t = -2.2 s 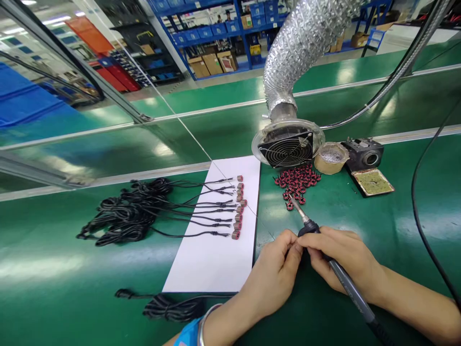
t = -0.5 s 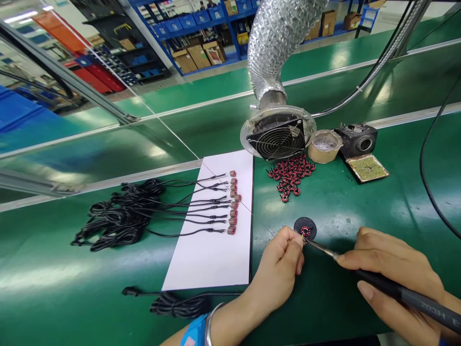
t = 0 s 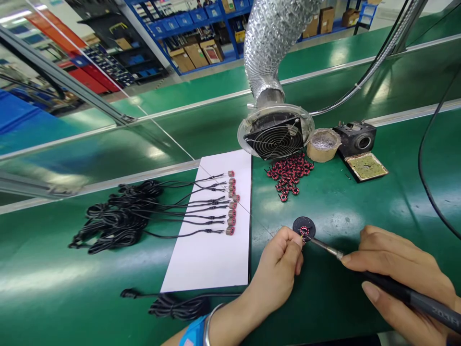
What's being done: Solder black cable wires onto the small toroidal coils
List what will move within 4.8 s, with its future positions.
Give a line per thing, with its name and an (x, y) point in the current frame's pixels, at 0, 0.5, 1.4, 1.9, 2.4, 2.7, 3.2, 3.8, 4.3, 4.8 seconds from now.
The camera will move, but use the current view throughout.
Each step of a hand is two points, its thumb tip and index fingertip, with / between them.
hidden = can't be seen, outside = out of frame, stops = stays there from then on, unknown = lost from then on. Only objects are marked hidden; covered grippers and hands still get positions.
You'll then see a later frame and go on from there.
soldering iron: (389, 285) (367, 253) (332, 251) (330, 244) (379, 246) (388, 249) (386, 248) (393, 255) (393, 252) (384, 208)
bundled black cable: (179, 308) (179, 307) (178, 307) (182, 307) (186, 309) (190, 309) (191, 306) (193, 304) (192, 305) (179, 312)
thin silver solder wire: (162, 130) (160, 127) (161, 123) (160, 124) (165, 126) (168, 133) (171, 137) (175, 137) (172, 135) (118, 82)
left hand: (301, 235)/(299, 252) (302, 231)/(299, 250) (301, 232)/(297, 252) (306, 230)/(300, 250) (307, 229)/(302, 242) (306, 225)/(302, 238) (308, 226)/(304, 240) (310, 227)/(303, 241) (309, 227)/(303, 242) (311, 230)/(304, 241)
right hand: (370, 281)/(346, 269) (340, 238)/(324, 233) (314, 237)/(298, 242) (313, 237)/(299, 235) (345, 235)/(330, 216) (363, 246)/(347, 233) (361, 244)/(345, 238) (368, 252)/(351, 246) (368, 246)/(351, 237) (357, 195)/(355, 177)

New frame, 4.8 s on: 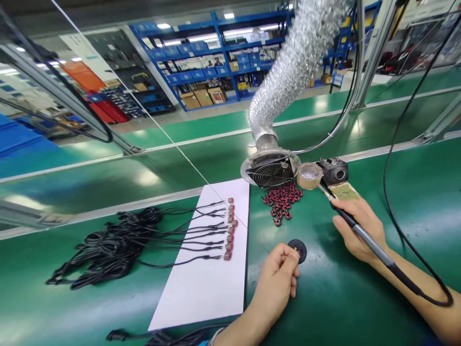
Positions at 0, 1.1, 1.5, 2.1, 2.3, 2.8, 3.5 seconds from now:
soldering iron: (354, 226) (324, 236) (327, 236) (325, 243) stops
bundled black cable: (176, 339) outside outside outside outside outside outside
small red toroidal coil: (297, 253) (306, 247) (312, 252) (312, 261) (312, 261) (314, 258) (316, 254)
thin silver solder wire: (173, 143) (154, 126) stops
left hand: (301, 250)/(296, 262) (300, 262)/(294, 251) (296, 262)/(298, 258) (296, 263)/(302, 265) (294, 261)/(300, 263) (298, 263)/(303, 266) (301, 262)/(303, 264)
right hand: (335, 216)/(331, 201) (308, 248)/(305, 239) (310, 258)/(309, 240) (306, 254)/(301, 243) (310, 260)/(302, 244) (308, 258)/(298, 240) (311, 265)/(299, 243)

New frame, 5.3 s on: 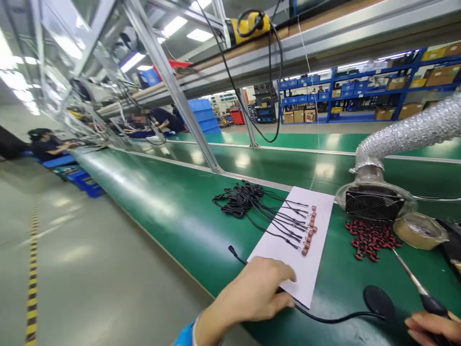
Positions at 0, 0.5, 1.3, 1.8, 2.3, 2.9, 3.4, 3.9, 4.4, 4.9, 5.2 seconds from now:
soldering iron: hidden (362, 281) (296, 257) outside outside outside outside outside stops
bundled black cable: (277, 291) (228, 252) (232, 208) stops
left hand: (294, 305)/(298, 285) (218, 252)/(223, 244) (220, 210)/(225, 208) (273, 220)/(279, 226) outside/(459, 201) (343, 236)/(337, 238) (305, 221)/(306, 222) (279, 246)/(287, 248) (283, 252)/(286, 253) (287, 230)/(291, 234) (289, 228)/(293, 230)

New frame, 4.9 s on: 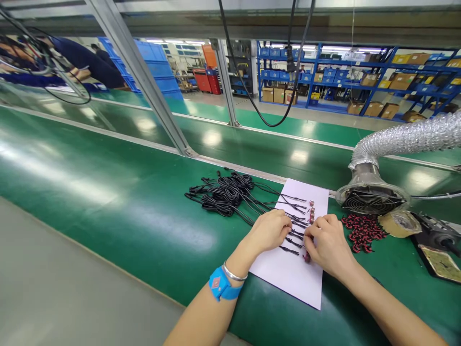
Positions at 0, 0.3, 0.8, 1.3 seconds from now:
left hand: (287, 228)/(290, 231) (289, 225)/(292, 227) (292, 220)/(294, 222) (292, 218)/(291, 223)
right hand: (306, 236)/(305, 240) (310, 226)/(309, 230) (310, 220)/(310, 226) (308, 220)/(307, 227)

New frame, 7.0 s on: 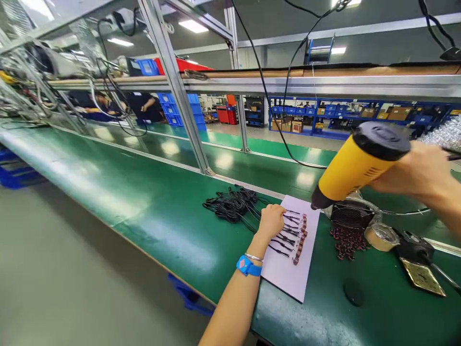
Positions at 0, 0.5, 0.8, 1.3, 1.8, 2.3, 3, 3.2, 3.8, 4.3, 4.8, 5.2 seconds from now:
yellow heat gun: hidden (311, 173) (306, 173) (303, 173) (304, 174) (301, 174) (303, 175) (302, 176) (301, 177) (301, 177) (300, 179) (299, 181)
left hand: (287, 215)/(286, 214) (280, 215)/(286, 211) (280, 216)/(287, 211) (279, 218)/(287, 212) (278, 218)/(287, 213) (278, 219)/(286, 214) (277, 218)/(286, 216) (277, 219)/(286, 216) (278, 218)/(283, 222) stops

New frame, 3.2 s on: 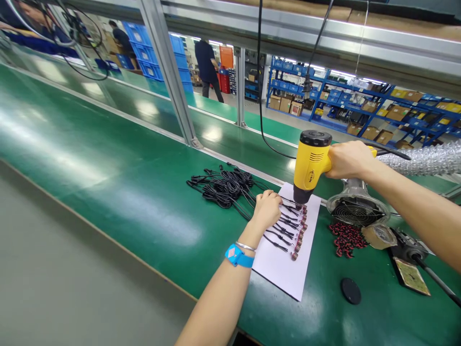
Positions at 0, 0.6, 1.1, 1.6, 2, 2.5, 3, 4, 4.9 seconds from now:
yellow heat gun: (312, 164) (310, 165) (310, 166) (309, 167) (308, 170) (307, 170) (310, 168) (309, 173) (308, 174)
left hand: (275, 208)/(285, 206) (277, 207)/(281, 212) (277, 206)/(282, 212) (277, 207)/(281, 212) (277, 208)/(280, 212) (274, 210)/(280, 212) (277, 205)/(280, 207) (283, 218)/(278, 218) (270, 214)/(273, 217)
right hand: (326, 170)/(332, 161) (325, 172)/(331, 163) (326, 171)/(331, 162) (326, 172)/(331, 165) (322, 175)/(329, 167) (324, 175)/(329, 167) (327, 174)/(330, 165) (325, 179)/(328, 170) (323, 179)/(322, 169)

